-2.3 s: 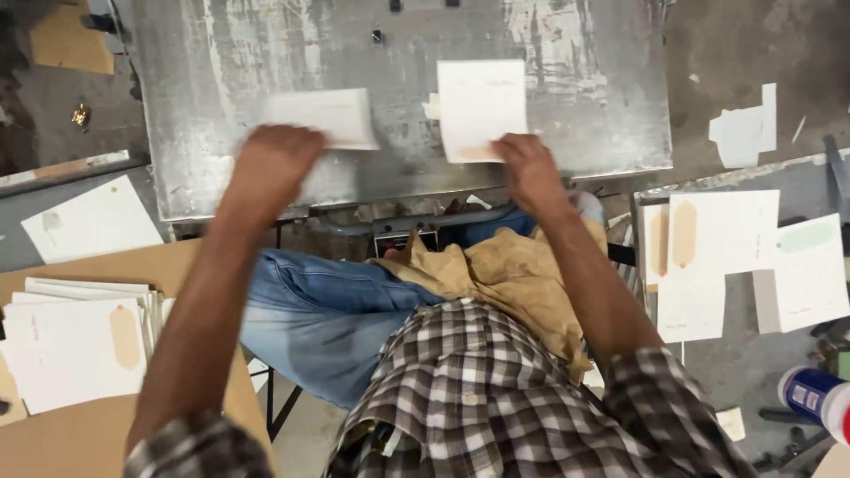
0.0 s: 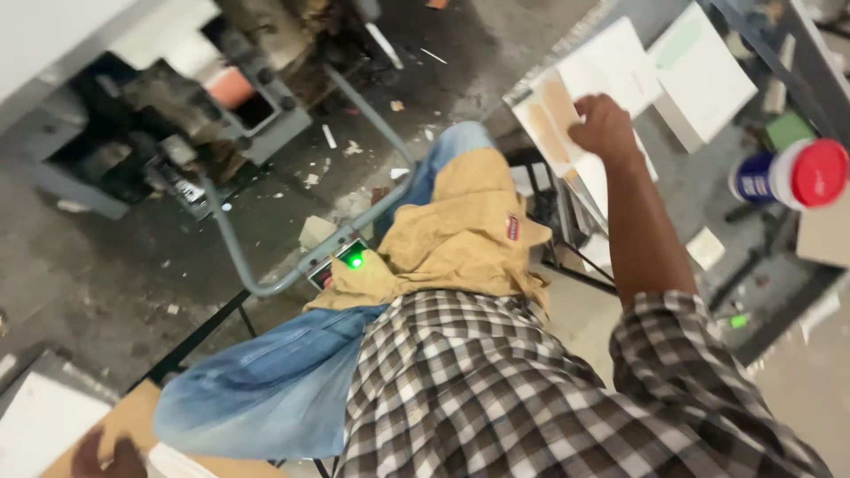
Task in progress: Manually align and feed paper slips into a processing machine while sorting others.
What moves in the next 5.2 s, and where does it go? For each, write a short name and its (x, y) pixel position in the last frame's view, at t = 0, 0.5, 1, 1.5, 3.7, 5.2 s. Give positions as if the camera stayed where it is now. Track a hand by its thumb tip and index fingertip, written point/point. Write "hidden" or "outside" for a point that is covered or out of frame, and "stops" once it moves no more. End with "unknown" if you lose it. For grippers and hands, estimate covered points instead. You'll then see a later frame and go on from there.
white paper slip with tan label: hidden hidden (207, 104) outside hidden hidden
white paper slip with tan label: (563, 112) (559, 101) (558, 44) (239, 120) hidden outside
white paper slip with tan label: hidden hidden hidden hidden (566, 103) (233, 119)
left hand: (144, 427)/(125, 416) (181, 126)/(160, 107) (251, 162)/(248, 144) (8, 441)/outside unknown
right hand: (578, 126)/(578, 107) (579, 109)/(572, 99) (561, 70)/(551, 57) (300, 155)/(273, 151) (585, 120)/(582, 102) (298, 150)/(273, 146)

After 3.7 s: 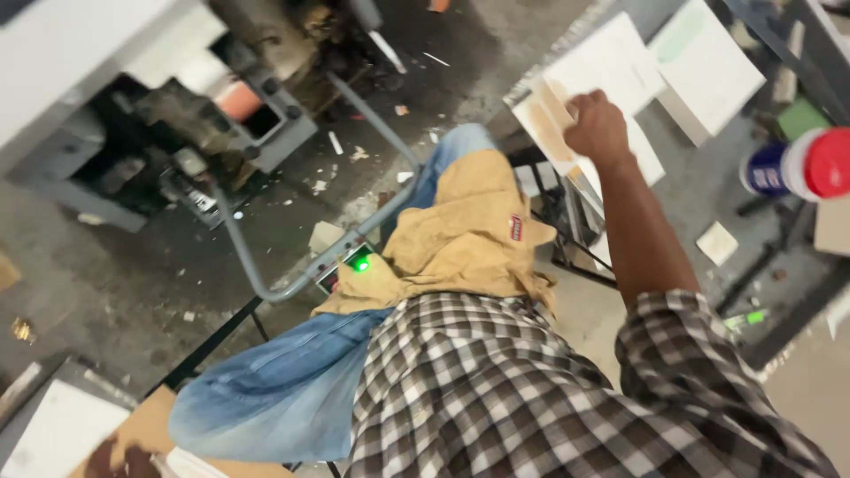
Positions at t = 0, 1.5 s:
white paper slip with tan label: (558, 109) (226, 137)
right hand: (577, 126)/(574, 108) (291, 166)/(266, 162)

